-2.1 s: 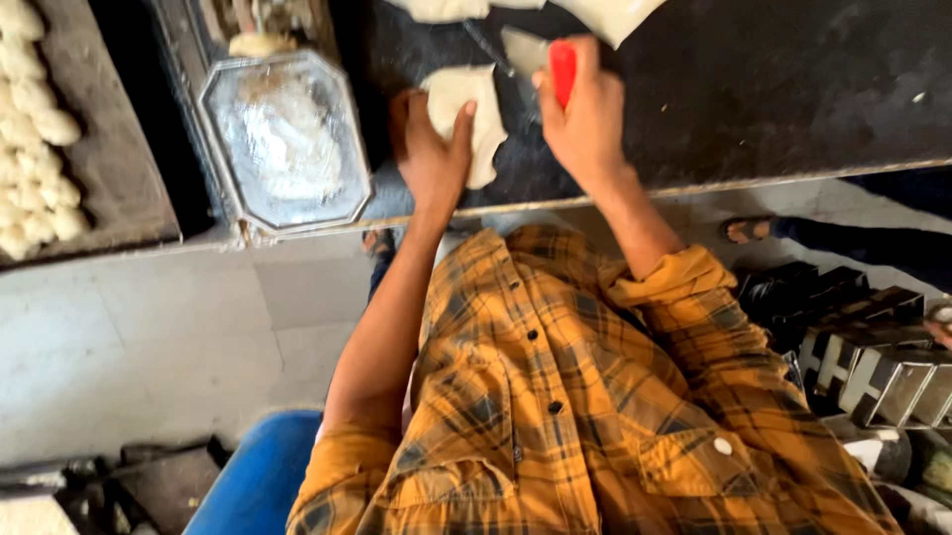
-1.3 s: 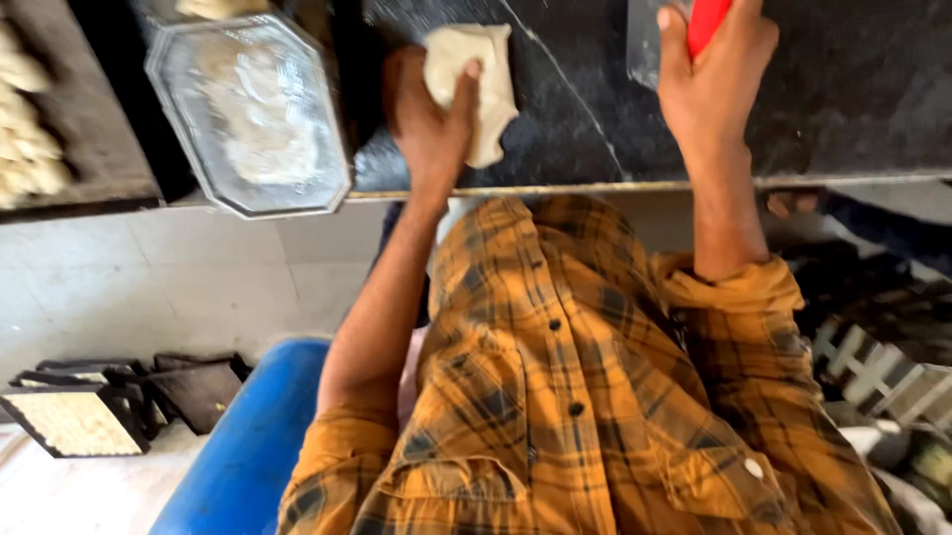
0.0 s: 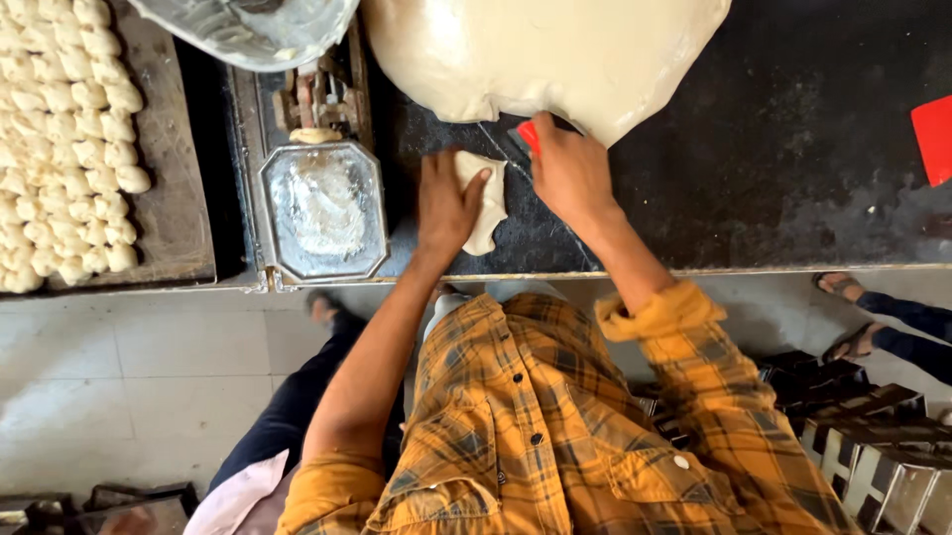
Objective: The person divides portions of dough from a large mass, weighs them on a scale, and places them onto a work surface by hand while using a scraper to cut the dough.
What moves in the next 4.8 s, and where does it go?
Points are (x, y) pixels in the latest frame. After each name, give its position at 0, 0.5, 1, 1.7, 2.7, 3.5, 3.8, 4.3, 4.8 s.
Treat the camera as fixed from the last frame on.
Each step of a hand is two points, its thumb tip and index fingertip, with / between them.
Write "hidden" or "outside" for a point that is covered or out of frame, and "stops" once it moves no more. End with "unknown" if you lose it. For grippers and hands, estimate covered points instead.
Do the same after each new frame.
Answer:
metal dough scraper with red handle: (524, 138) (521, 138) (595, 166) (594, 182) (510, 114) (374, 97) (563, 122) (591, 249) (578, 247)
portion of pale dough: (483, 199) (494, 183) (508, 191) (325, 198) (492, 144) (452, 169) (476, 186) (368, 227) (276, 259)
left hand: (488, 172)/(458, 145) (508, 140)/(491, 145) (526, 198)/(496, 172) (358, 177)/(315, 143) (471, 153)/(479, 124) (443, 188)/(427, 152) (480, 181)/(468, 170) (375, 185)/(332, 153) (236, 203)/(192, 180)
right hand: (536, 157)/(541, 127) (548, 134)/(552, 103) (599, 159)/(624, 144) (596, 165)/(621, 147) (542, 114)/(557, 86) (462, 120)/(460, 90) (597, 107)/(627, 82) (605, 202)/(626, 193) (591, 188)/(614, 180)

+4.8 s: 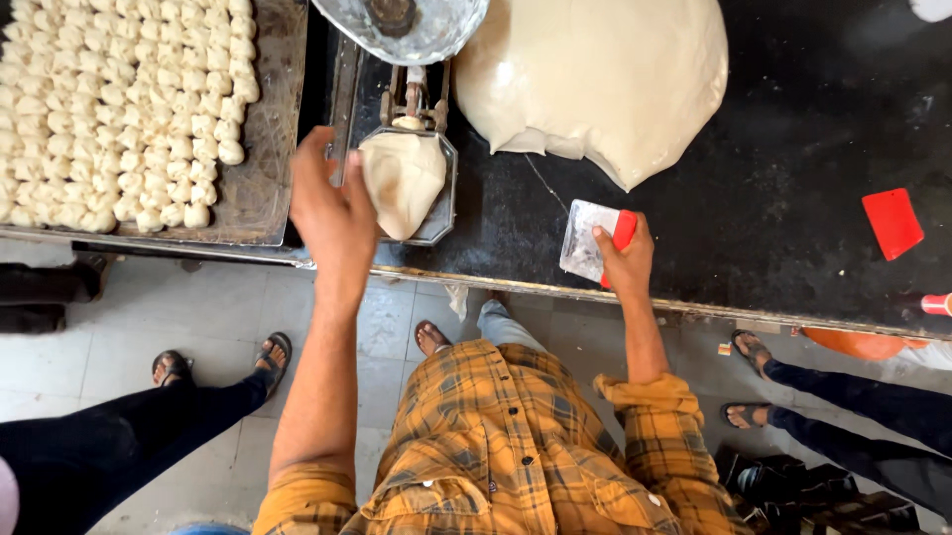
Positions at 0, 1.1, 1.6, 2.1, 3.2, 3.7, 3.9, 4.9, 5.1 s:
portion of pale dough: (402, 181) (402, 181) (372, 190) (384, 189) (389, 211) (372, 212) (371, 212) (386, 219) (386, 219)
small scrap of dough: hidden hidden (433, 189) (651, 310) (517, 188) stops
left hand: (354, 156)/(328, 133) (411, 222)/(359, 167) (420, 189)/(410, 164) (447, 207)/(428, 146) (381, 218)/(341, 178) (417, 215)/(420, 191) (417, 214)/(416, 190) (338, 196)/(311, 176) (328, 197)/(302, 179)
right hand: (597, 229)/(616, 225) (501, 205)/(505, 174) (435, 195)/(424, 177) (640, 285)/(622, 277) (524, 245)/(522, 232) (464, 252)/(459, 246) (642, 380)/(620, 391) (551, 268)/(552, 254) (554, 265)/(554, 251)

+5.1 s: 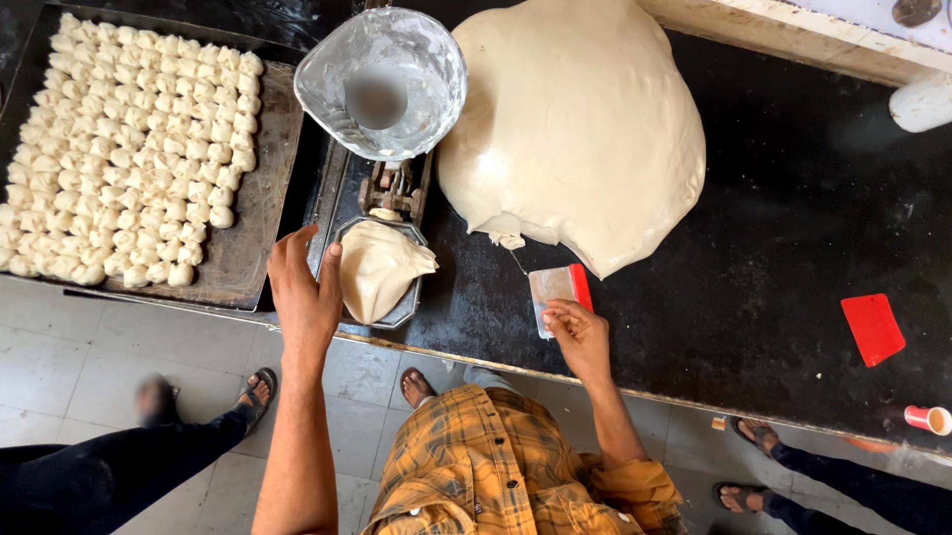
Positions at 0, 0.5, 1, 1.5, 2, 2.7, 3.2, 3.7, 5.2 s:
metal dough scraper with red handle: (561, 293) (561, 293) (561, 293) (561, 293) (572, 295) (637, 234) (613, 253) (540, 238) (605, 310)
portion of pale dough: (384, 269) (384, 269) (437, 280) (761, 315) (771, 317) stops
portion of pale dough: hidden hidden hidden hidden hidden hidden (576, 276) (543, 291) (496, 339)
left hand: (337, 246)/(315, 228) (361, 251)/(329, 229) (449, 275)/(429, 242) (547, 274)/(529, 233) (527, 231)/(554, 190) (605, 270)/(626, 246) (549, 291)/(572, 281) (534, 340)/(535, 308) (502, 313)/(491, 314)
right hand: (547, 318)/(548, 304) (544, 318)/(544, 304) (507, 315)/(521, 272) (787, 342)/(772, 333) (538, 304)/(594, 289) (650, 259)/(663, 242) (613, 258)/(623, 236) (570, 243)/(565, 235) (613, 294)/(626, 282)

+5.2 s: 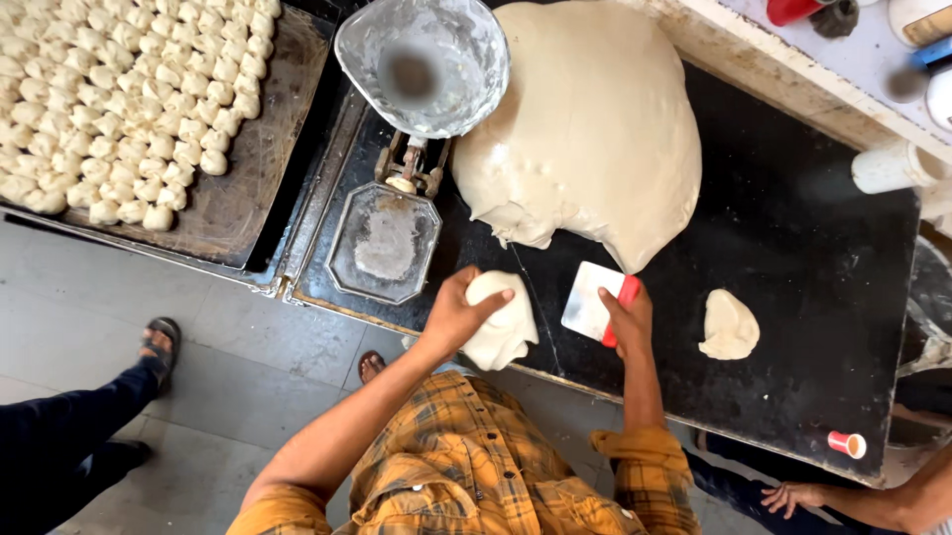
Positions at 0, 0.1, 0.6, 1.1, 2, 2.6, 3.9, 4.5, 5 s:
metal dough scraper with red handle: (599, 303) (600, 312) (593, 306) (595, 304) (610, 306) (610, 306) (610, 306) (626, 304) (623, 306)
portion of pale dough: (500, 318) (494, 299) (387, 245) (384, 246) (384, 246) (388, 228) (738, 273) (808, 258) (808, 258)
left hand: (511, 293)/(495, 293) (498, 284)/(477, 275) (382, 208)/(352, 190) (284, 211)/(244, 191) (377, 224)/(334, 195) (414, 273)/(422, 242) (574, 270)/(578, 238) (563, 263)/(580, 197) (551, 237)/(576, 212)
right hand: (601, 290)/(612, 280) (602, 299)/(613, 290) (595, 294)/(606, 286) (597, 297)/(623, 299) (574, 281)/(587, 270) (439, 280)/(436, 274) (756, 278)/(801, 256) (601, 298)/(663, 295) (601, 300)/(616, 286)

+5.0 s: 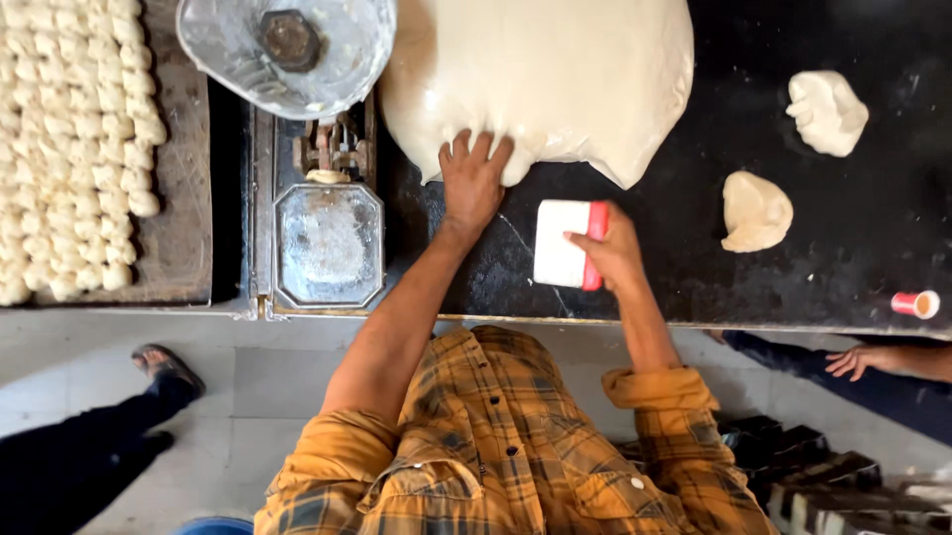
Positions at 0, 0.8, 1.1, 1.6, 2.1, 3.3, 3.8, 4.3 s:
metal dough scraper with red handle: (571, 244) (475, 161) (408, 142) (395, 191) (458, 197) (566, 253) (559, 251) (534, 234)
portion of pale dough: hidden (461, 220) (446, 201) (446, 217) (452, 235) (263, 272) stops
left hand: (490, 174)/(508, 137) (441, 258)/(448, 228) (432, 230)/(412, 207) (449, 220)/(403, 205) (461, 249)/(410, 212) (187, 250)/(140, 222) (367, 325)/(369, 311) (261, 311)/(241, 292)
right hand: (563, 231)/(579, 210) (491, 170)/(490, 148) (439, 151)/(430, 132) (436, 182)/(428, 167) (449, 200)/(434, 163) (564, 233)/(574, 222) (555, 232)/(573, 219) (525, 224)/(538, 197)

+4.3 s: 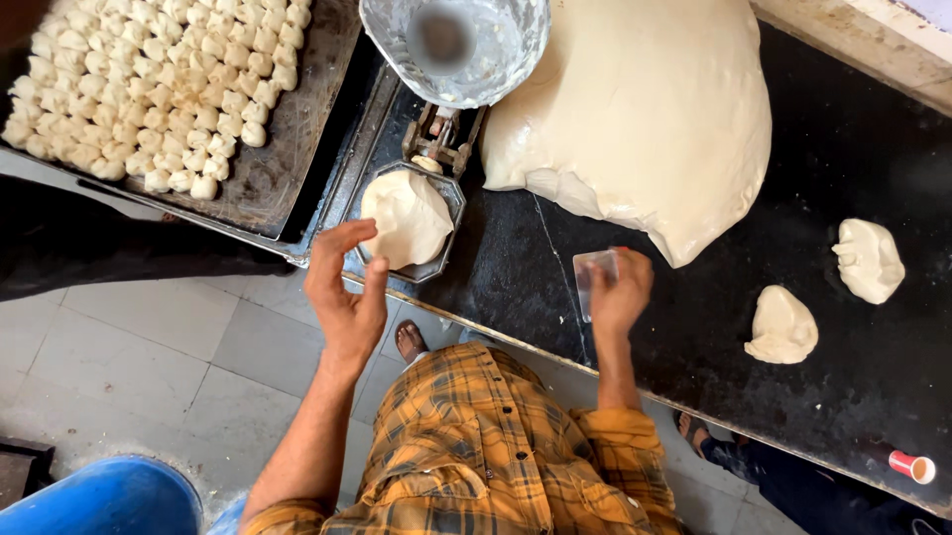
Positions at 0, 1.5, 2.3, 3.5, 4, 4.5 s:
metal dough scraper with red handle: (597, 279) (616, 291) stops
portion of pale dough: (406, 218) (426, 215) (412, 229) (444, 237) (665, 329) (897, 358)
left hand: (384, 255)/(373, 234) (472, 273)/(450, 205) (377, 225)/(346, 195) (445, 220)/(418, 186) (608, 327)/(632, 254) (572, 275)/(570, 260)
right hand: (589, 269)/(610, 249) (570, 249)/(586, 221) (543, 286)/(547, 270) (530, 284)/(535, 260) (696, 338)/(730, 296) (856, 376)/(927, 424)

